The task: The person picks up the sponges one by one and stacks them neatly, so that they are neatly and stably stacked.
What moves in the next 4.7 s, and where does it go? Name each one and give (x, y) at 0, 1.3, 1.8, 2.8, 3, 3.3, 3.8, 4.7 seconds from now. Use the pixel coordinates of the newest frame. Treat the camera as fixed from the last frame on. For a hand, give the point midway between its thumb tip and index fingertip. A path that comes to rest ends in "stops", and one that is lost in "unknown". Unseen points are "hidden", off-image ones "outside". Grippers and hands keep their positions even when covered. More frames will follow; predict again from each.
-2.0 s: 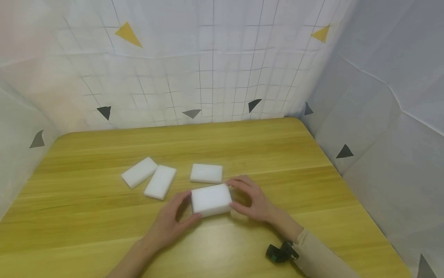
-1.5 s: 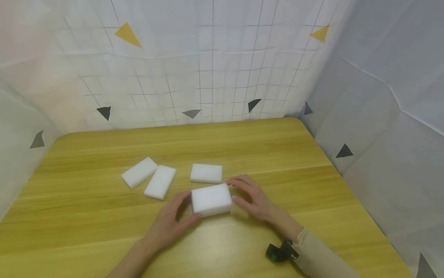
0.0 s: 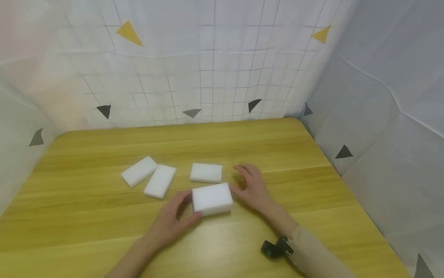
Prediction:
right hand: (236, 177) (227, 173) (227, 173) (227, 175) (226, 174) (222, 172) (220, 172) (220, 175)

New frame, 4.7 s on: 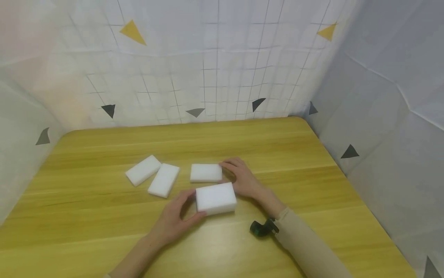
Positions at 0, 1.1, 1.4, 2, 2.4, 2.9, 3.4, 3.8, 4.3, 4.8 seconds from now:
white rectangular sponge: (206, 173) (210, 175) (215, 174) (226, 176) (228, 175) (227, 175) (227, 175) (228, 174) (229, 170) (230, 168)
right hand: (223, 174) (229, 175) (233, 175) (242, 179) (244, 180) (244, 179) (244, 179) (244, 178) (246, 175) (248, 173)

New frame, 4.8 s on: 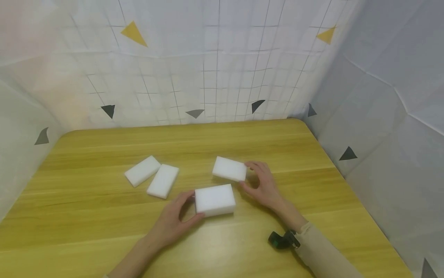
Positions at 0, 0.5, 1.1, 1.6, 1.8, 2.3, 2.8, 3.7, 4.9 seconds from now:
white rectangular sponge: (230, 169) (232, 165) (231, 168) (221, 180) (219, 183) (216, 187) (216, 190) (217, 192) (217, 194)
right hand: (247, 174) (251, 171) (250, 174) (242, 184) (240, 186) (236, 188) (236, 190) stops

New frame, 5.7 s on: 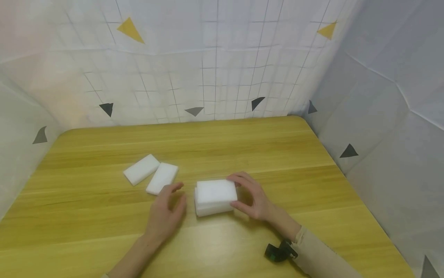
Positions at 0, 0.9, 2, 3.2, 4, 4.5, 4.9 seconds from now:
white rectangular sponge: (162, 178) (162, 178) (171, 181) (172, 178) (179, 176) (184, 173) (196, 181)
left hand: (189, 191) (173, 186) (170, 188) (171, 187) (174, 184) (177, 182) (186, 188)

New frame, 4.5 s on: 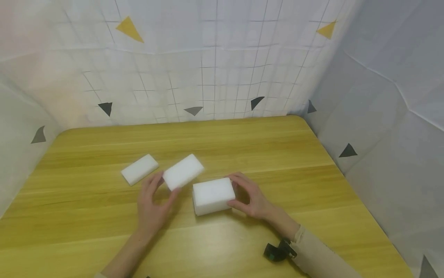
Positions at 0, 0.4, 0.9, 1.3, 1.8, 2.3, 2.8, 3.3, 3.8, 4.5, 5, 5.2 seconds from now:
white rectangular sponge: (183, 173) (195, 181) (206, 188) (207, 190) stops
left hand: (177, 182) (185, 188) (194, 195) (195, 196) stops

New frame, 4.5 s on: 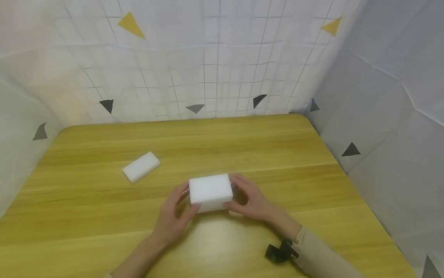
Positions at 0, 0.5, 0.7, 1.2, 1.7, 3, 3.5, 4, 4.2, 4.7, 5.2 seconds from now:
white rectangular sponge: (141, 167) (141, 167) (141, 167) (141, 167) (141, 167) (141, 167) (142, 167) (143, 167) (146, 168) (150, 168) (153, 168)
left hand: (199, 194) (200, 195) (200, 194) (198, 194) (194, 191) (149, 170) (144, 170) (140, 173) (141, 175) (145, 176) (147, 176)

